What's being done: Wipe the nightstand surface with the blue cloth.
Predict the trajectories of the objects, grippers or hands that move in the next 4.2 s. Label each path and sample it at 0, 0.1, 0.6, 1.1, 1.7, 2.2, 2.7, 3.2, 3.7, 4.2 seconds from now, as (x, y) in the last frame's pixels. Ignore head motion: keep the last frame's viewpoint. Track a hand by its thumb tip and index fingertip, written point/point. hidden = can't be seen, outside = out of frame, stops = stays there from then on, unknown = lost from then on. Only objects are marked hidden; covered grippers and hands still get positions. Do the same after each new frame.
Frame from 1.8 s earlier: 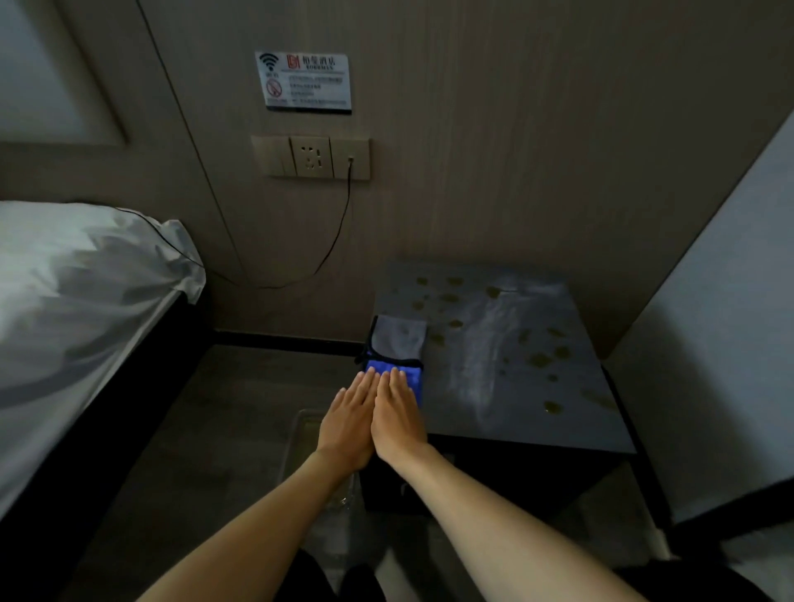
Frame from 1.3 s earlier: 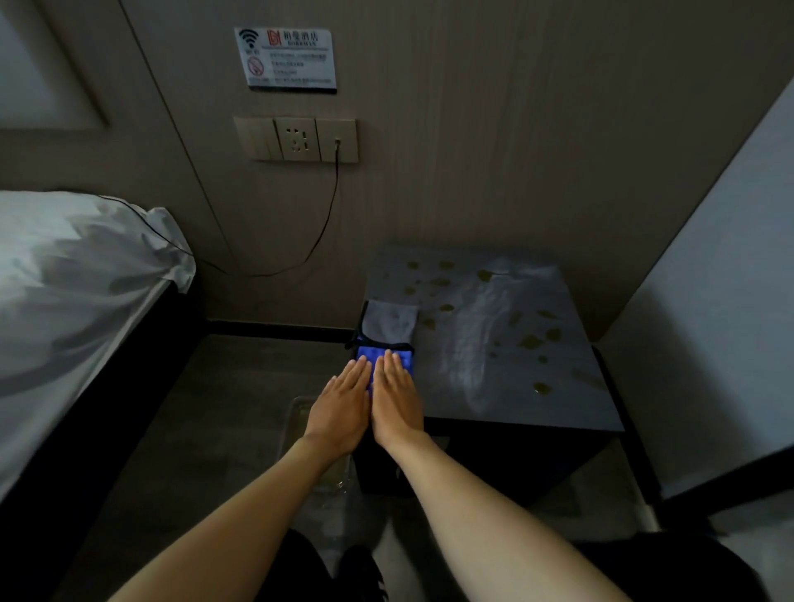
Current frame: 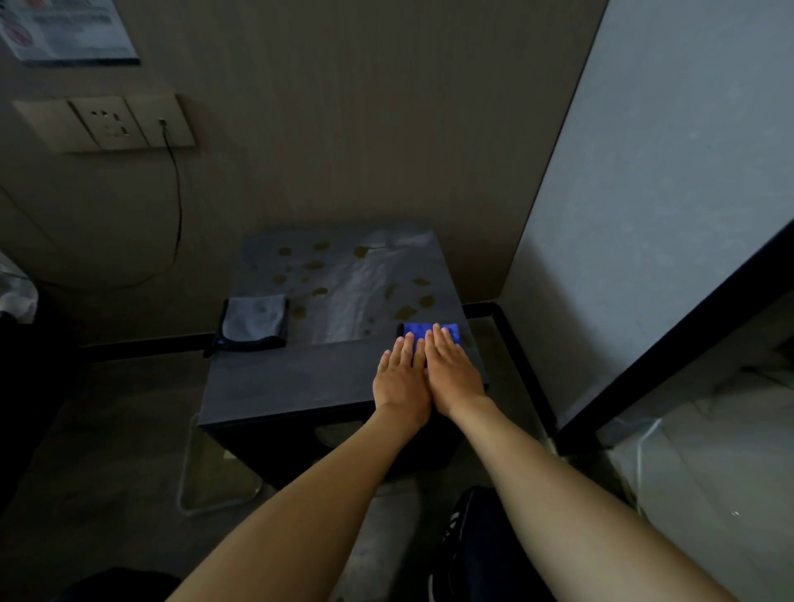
blue cloth with dark backing: (429, 348) (440, 345) (456, 324) (420, 313) (342, 313) (309, 317) (282, 315) (239, 321) (223, 315) (282, 294)
folded grey cloth with black trim: (253, 321) (253, 321) (253, 321) (253, 321) (253, 321) (246, 324) (226, 363) (231, 377) (221, 375) (221, 375)
left hand: (425, 383)/(420, 335) (438, 380)/(431, 332) (453, 358)/(446, 312) (413, 339)/(407, 302) (333, 339)/(326, 303) (273, 344)/(253, 325) (259, 383)/(240, 359) (214, 371)/(219, 362) (213, 337)/(230, 331) (270, 319)/(274, 290)
right hand: (431, 364)/(433, 324) (440, 362)/(443, 322) (458, 337)/(460, 304) (418, 327)/(420, 295) (343, 323)/(345, 296) (318, 333)/(310, 294) (292, 325)/(279, 292) (253, 322)/(253, 310) (238, 314)/(242, 310) (286, 301)/(283, 276)

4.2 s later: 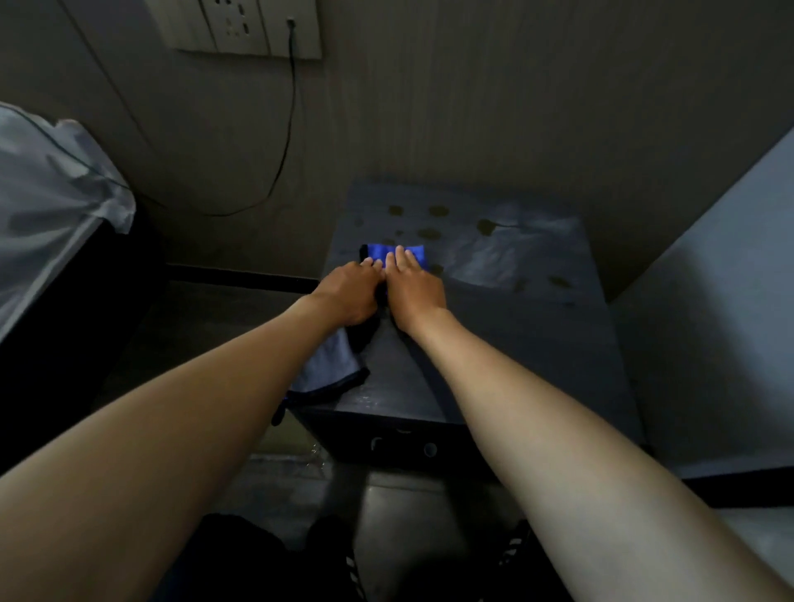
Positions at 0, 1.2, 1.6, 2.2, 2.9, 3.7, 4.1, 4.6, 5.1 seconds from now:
blue cloth with dark backing: (392, 266) (572, 262) (461, 241) (361, 236) (369, 211) (535, 219) (572, 221) (535, 201) (398, 187)
left hand: (375, 294)/(383, 259) (560, 279)/(562, 258) (460, 238)/(433, 266) (341, 241)/(337, 244) (359, 225)/(358, 229) (524, 237)/(525, 213) (564, 250)/(574, 207) (523, 216)/(525, 190) (384, 197)/(385, 179)
right hand: (396, 276)/(396, 244) (563, 279)/(574, 243) (459, 250)/(462, 223) (364, 257)/(366, 216) (372, 223)/(376, 193) (531, 233)/(539, 205) (565, 238)/(578, 211) (522, 224)/(535, 188) (391, 207)/(401, 172)

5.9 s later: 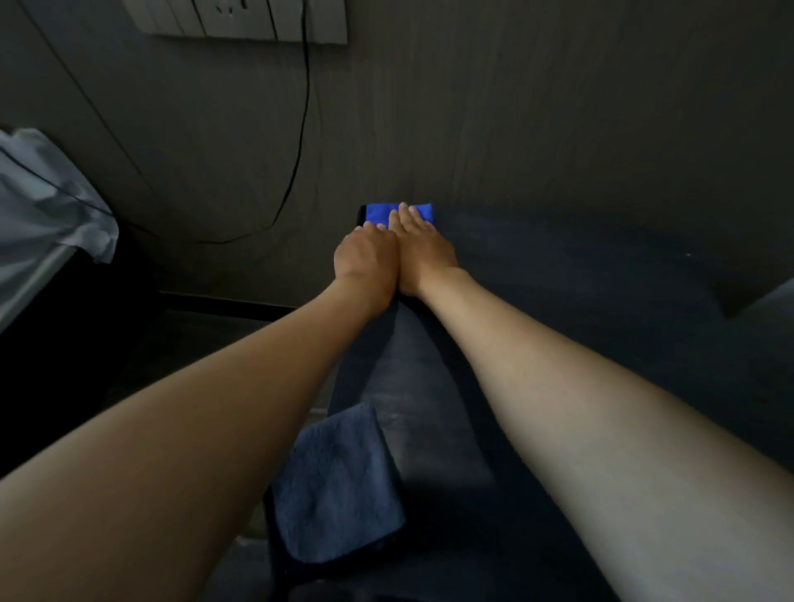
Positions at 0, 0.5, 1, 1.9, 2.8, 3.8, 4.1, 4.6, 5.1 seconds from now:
blue cloth with dark backing: (396, 225) (438, 222) (611, 235) (715, 341) (793, 591) (648, 382) (615, 289) (592, 231) (626, 343)
left hand: (379, 246)/(376, 231) (424, 241)/(418, 226) (601, 261)/(597, 225) (705, 378)/(708, 328) outside/(773, 586) (631, 421)/(630, 374) (598, 319)/(597, 284) (574, 238)/(566, 232) (609, 373)/(604, 347)
right hand: (386, 243)/(400, 206) (429, 243)/(442, 204) (594, 256)/(612, 218) (697, 372)/(731, 320) outside/(769, 528) (619, 405)/(649, 348) (593, 303)/(616, 264) (580, 234)/(593, 213) (606, 368)/(628, 318)

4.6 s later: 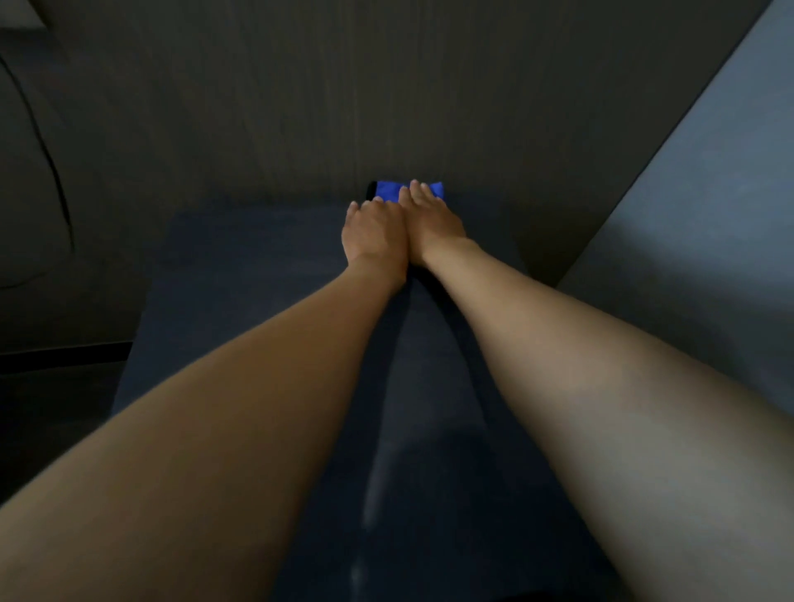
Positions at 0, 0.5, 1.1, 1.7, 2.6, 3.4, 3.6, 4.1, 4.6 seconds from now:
blue cloth with dark backing: (406, 202) (431, 312) (522, 499) (626, 540) (344, 590) (645, 533) (649, 526) (483, 582) outside
left hand: (383, 213)/(380, 208) (414, 347)/(412, 321) (504, 566)/(494, 489) outside/(621, 524) outside (661, 595)/(664, 537) outside/(646, 553) outside/(452, 575) outside
right hand: (396, 207)/(410, 184) (420, 340)/(435, 285) (508, 534)/(521, 452) (610, 599)/(652, 499) outside/(348, 541) (678, 583)/(670, 504) (708, 585)/(686, 509) outside/(470, 529) outside/(315, 550)

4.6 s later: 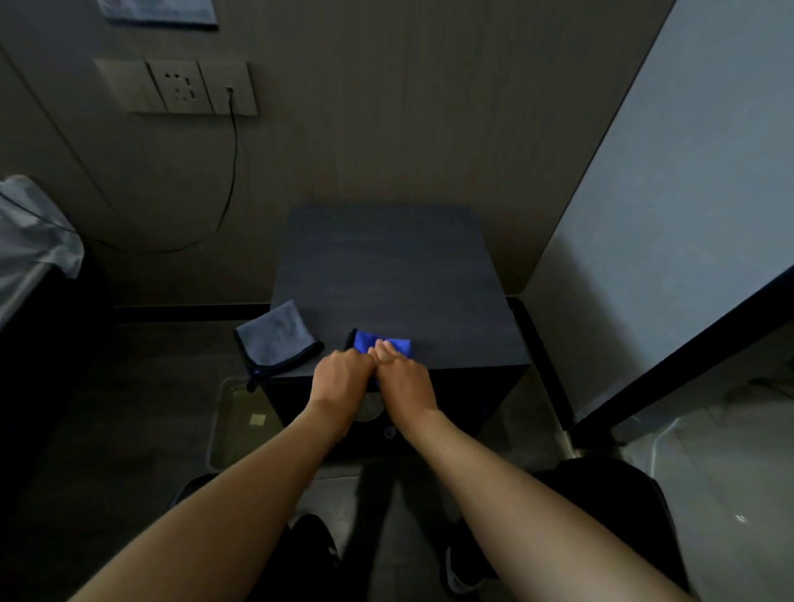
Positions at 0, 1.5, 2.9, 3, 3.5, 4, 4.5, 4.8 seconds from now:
blue cloth with dark backing: (378, 351) hidden (375, 305) (372, 294) (358, 240) (343, 211) (342, 227) (352, 267)
left hand: (364, 360)/(362, 358) (549, 364)/(552, 362) (369, 319)/(364, 306) (367, 309)/(362, 297) (353, 253)/(346, 252) (337, 221)/(332, 223) (340, 239)/(332, 242) (357, 282)/(350, 269)
right hand: (377, 362)/(373, 340) (560, 375)/(553, 364) (372, 316)/(374, 290) (372, 305)/(372, 281) (362, 249)/(361, 242) (345, 219)/(348, 216) (342, 234)/(343, 230) (353, 274)/(351, 262)

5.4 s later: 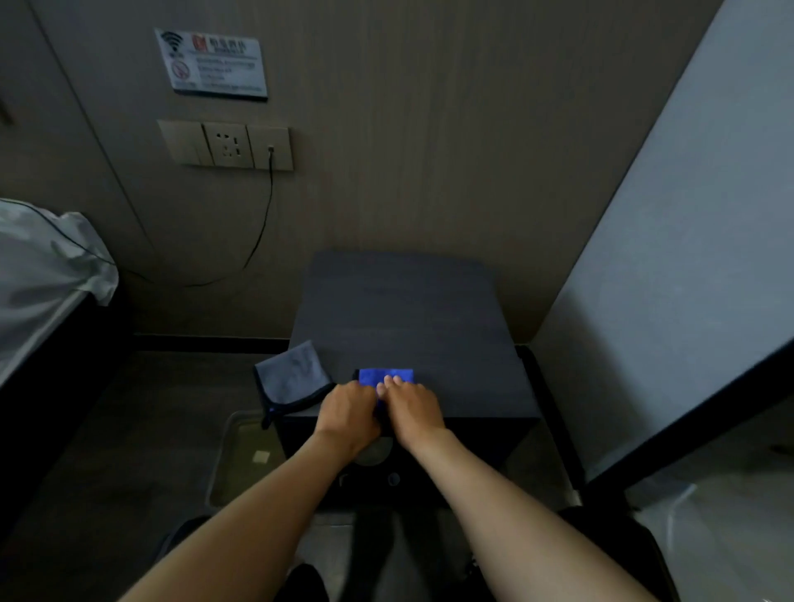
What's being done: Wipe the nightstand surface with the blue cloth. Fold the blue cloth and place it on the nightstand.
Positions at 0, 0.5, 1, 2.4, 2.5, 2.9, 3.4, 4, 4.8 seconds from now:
blue cloth with dark backing: (383, 385) (390, 417) (387, 401) (393, 388) (399, 373) (391, 376) (413, 362) (400, 362) (393, 366)
left hand: (373, 408)/(367, 403) (370, 436)/(385, 421) (402, 406)/(379, 401) (324, 364)/(320, 371) (327, 359)/(327, 372) (351, 335)/(349, 362) (342, 384)/(346, 372) (329, 380)/(327, 332) (319, 333)/(314, 335)
right hand: (385, 391)/(387, 387) (414, 420)/(402, 400) (401, 403)/(390, 390) (410, 341)/(419, 347) (408, 357)/(424, 355) (427, 337)/(427, 351) (451, 301)/(431, 326) (452, 320)/(460, 318) (477, 360)/(488, 365)

